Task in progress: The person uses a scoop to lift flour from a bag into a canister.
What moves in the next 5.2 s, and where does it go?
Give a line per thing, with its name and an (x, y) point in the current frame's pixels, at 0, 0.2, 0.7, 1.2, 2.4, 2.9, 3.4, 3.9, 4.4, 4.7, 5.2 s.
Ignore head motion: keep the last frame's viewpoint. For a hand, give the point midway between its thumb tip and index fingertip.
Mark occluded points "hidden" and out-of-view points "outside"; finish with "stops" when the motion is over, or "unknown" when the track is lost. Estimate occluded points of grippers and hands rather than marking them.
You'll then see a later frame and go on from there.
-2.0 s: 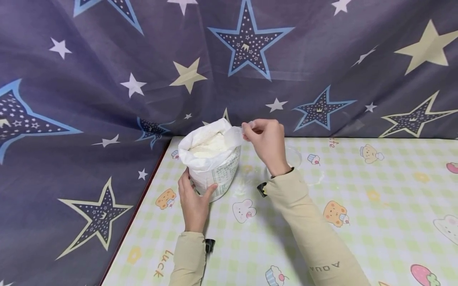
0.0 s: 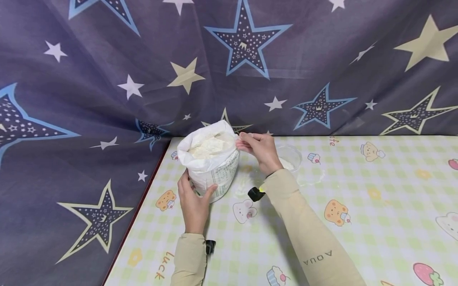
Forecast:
translucent plastic scoop: (225, 143) (225, 142) (225, 141) (230, 140) (271, 140) (292, 141) (301, 145) (302, 149) (303, 152) stops
right hand: (234, 135) (234, 135) (236, 135) (241, 134) (285, 136) (307, 138) (317, 143) (319, 144) (317, 144) (314, 145) (309, 146)

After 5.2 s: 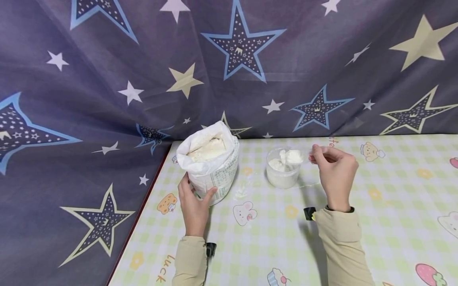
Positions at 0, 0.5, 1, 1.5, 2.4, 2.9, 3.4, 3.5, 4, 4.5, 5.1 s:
translucent plastic scoop: (299, 156) (298, 155) (300, 154) (291, 145) (254, 134) (232, 138) (227, 144) (227, 145) (224, 145) (218, 146) (218, 147)
right hand: (306, 148) (307, 147) (311, 146) (303, 139) (263, 128) (239, 131) (230, 138) (230, 139) (225, 140) (218, 142) (220, 141)

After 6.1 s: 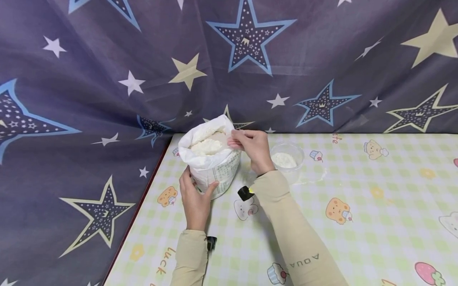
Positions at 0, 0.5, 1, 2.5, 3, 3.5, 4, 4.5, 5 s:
translucent plastic scoop: (219, 142) (223, 140) (225, 139) (265, 130) (287, 132) (299, 136) (305, 142) (307, 148) (304, 151)
right hand: (226, 133) (233, 133) (234, 132) (280, 125) (303, 128) (315, 133) (320, 137) (318, 138) (313, 140)

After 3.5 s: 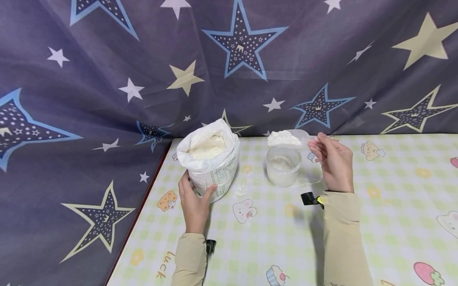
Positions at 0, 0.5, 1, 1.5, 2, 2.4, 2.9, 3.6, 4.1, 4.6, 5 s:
translucent plastic scoop: (294, 138) (300, 144) (302, 150) (300, 153) (298, 153) (299, 152) (296, 149) (273, 134) (250, 131) (230, 135) (224, 141)
right hand: (310, 134) (315, 138) (313, 139) (308, 142) (306, 143) (306, 143) (307, 140) (285, 130) (261, 127) (239, 131) (227, 136)

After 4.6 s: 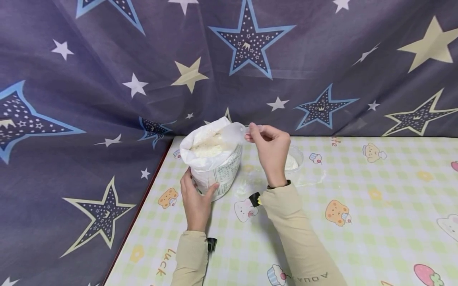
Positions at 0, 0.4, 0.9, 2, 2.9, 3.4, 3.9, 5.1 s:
translucent plastic scoop: (235, 133) (229, 139) (221, 140) (218, 141) (217, 142) (223, 142) (223, 141) (266, 133)
right hand: (244, 129) (232, 134) (223, 133) (217, 138) (221, 133) (230, 131) (233, 132) (280, 128)

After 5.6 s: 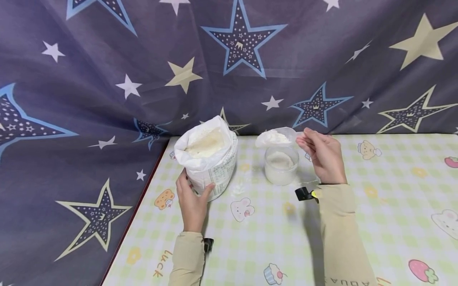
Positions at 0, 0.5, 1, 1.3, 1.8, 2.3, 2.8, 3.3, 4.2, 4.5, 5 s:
translucent plastic scoop: (283, 137) (296, 143) (297, 149) (296, 150) (294, 151) (297, 149) (298, 142) (283, 135) (238, 129) (229, 135) (222, 143)
right hand: (297, 130) (307, 135) (306, 137) (304, 137) (300, 137) (301, 135) (305, 132) (293, 126) (247, 119) (236, 127) (222, 139)

